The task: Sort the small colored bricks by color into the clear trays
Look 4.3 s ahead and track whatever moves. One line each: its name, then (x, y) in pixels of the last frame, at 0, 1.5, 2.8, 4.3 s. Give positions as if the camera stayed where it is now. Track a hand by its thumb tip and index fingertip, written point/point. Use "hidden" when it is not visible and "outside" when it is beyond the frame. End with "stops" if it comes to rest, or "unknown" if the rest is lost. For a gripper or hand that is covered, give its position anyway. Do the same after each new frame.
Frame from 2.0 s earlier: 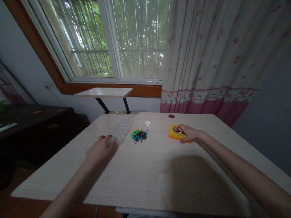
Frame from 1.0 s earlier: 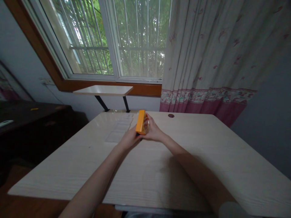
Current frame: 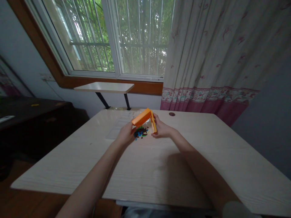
orange plastic case with yellow label: (145, 119) (148, 121) (99, 155) (103, 148)
left hand: (137, 129)/(138, 123) (146, 127)/(141, 118) (94, 163)/(88, 147) (121, 159)/(112, 144)
right hand: (152, 134)/(152, 111) (148, 134)/(151, 113) (132, 127)/(131, 126) (180, 141)/(178, 129)

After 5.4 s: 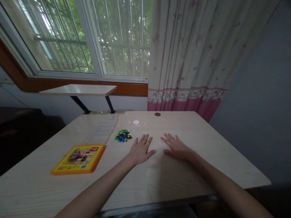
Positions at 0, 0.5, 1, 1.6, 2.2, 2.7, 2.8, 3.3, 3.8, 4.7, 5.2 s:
pile of small colored bricks: (123, 136) (123, 136) (123, 136) (123, 136) (123, 136) (123, 136) (123, 136) (125, 136) (126, 136) (128, 136) (139, 140)

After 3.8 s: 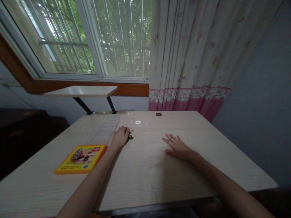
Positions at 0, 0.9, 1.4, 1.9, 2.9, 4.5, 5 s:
orange plastic case with yellow label: (82, 159) (82, 159) (82, 159) (82, 159) (82, 159) (82, 159) (93, 162)
pile of small colored bricks: (127, 136) (129, 137) (140, 140) (152, 146) (154, 148) (156, 155) (156, 155)
left hand: (129, 129)/(128, 130) (133, 131)/(133, 131) (144, 135)/(143, 133) (155, 138)/(155, 135) (159, 156)/(155, 137) (101, 144)/(98, 139) unknown

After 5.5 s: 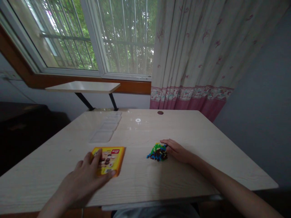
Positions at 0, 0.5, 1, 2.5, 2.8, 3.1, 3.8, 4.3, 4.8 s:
orange plastic case with yellow label: (106, 161) (133, 138) (135, 134) (135, 128) stops
clear hinged plastic tray: (100, 136) (100, 136) (100, 136) (100, 136) (100, 136) (109, 133) (128, 124) (149, 124) (142, 128)
left hand: (108, 170)/(100, 151) (134, 146)/(127, 133) (129, 141)/(127, 133) (127, 139)/(124, 139) (127, 139)/(125, 139) (116, 131)/(114, 132) (131, 127)/(124, 117) (147, 131)/(144, 124) (146, 131)/(140, 124)
right hand: (167, 148)/(161, 142) (166, 143)/(160, 138) (145, 146)/(139, 131) (141, 121)/(145, 121) (142, 120)/(145, 122) (151, 123)/(151, 124) (151, 133)/(148, 120) (152, 126)/(155, 120) (147, 136)/(145, 129)

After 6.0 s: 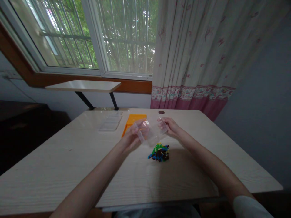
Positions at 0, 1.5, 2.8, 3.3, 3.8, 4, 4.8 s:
clear hinged plastic tray: (151, 131) (156, 126) (154, 128) stops
clear hinged plastic tray: (109, 126) (109, 126) (108, 125) (110, 119) (150, 132) (151, 128) (145, 131)
left hand: (140, 128)/(145, 122) (144, 138)/(144, 134) (119, 122)/(112, 122) (117, 120)/(109, 118) (149, 135)/(144, 127) (146, 132)/(142, 124) (149, 138)/(143, 124)
right hand: (162, 121)/(158, 121) (162, 134)/(164, 117) (163, 126)/(164, 118) (167, 120)/(167, 115) (149, 139)/(150, 126) (152, 135)/(156, 124) (150, 141)/(147, 131)

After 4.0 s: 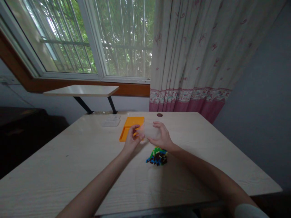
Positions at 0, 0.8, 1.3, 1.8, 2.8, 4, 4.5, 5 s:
clear hinged plastic tray: (148, 131) (143, 135) (143, 135) (144, 139) (171, 128) (166, 132) stops
clear hinged plastic tray: (111, 122) (111, 122) (111, 122) (111, 122) (111, 122) (111, 122) (111, 122) (122, 114)
left hand: (144, 135)/(140, 127) (146, 141)/(141, 127) (135, 134)/(139, 125) (134, 138)/(140, 127) (144, 141)/(144, 133) (143, 141)/(145, 139) (118, 124)/(110, 122) (126, 117)/(120, 113)
right hand: (149, 139)/(154, 127) (148, 144)/(144, 134) (155, 129)/(151, 124) (154, 126)/(151, 127) (177, 133)/(179, 118) (173, 139)/(173, 124) (174, 134)/(174, 123) (176, 125)/(176, 119)

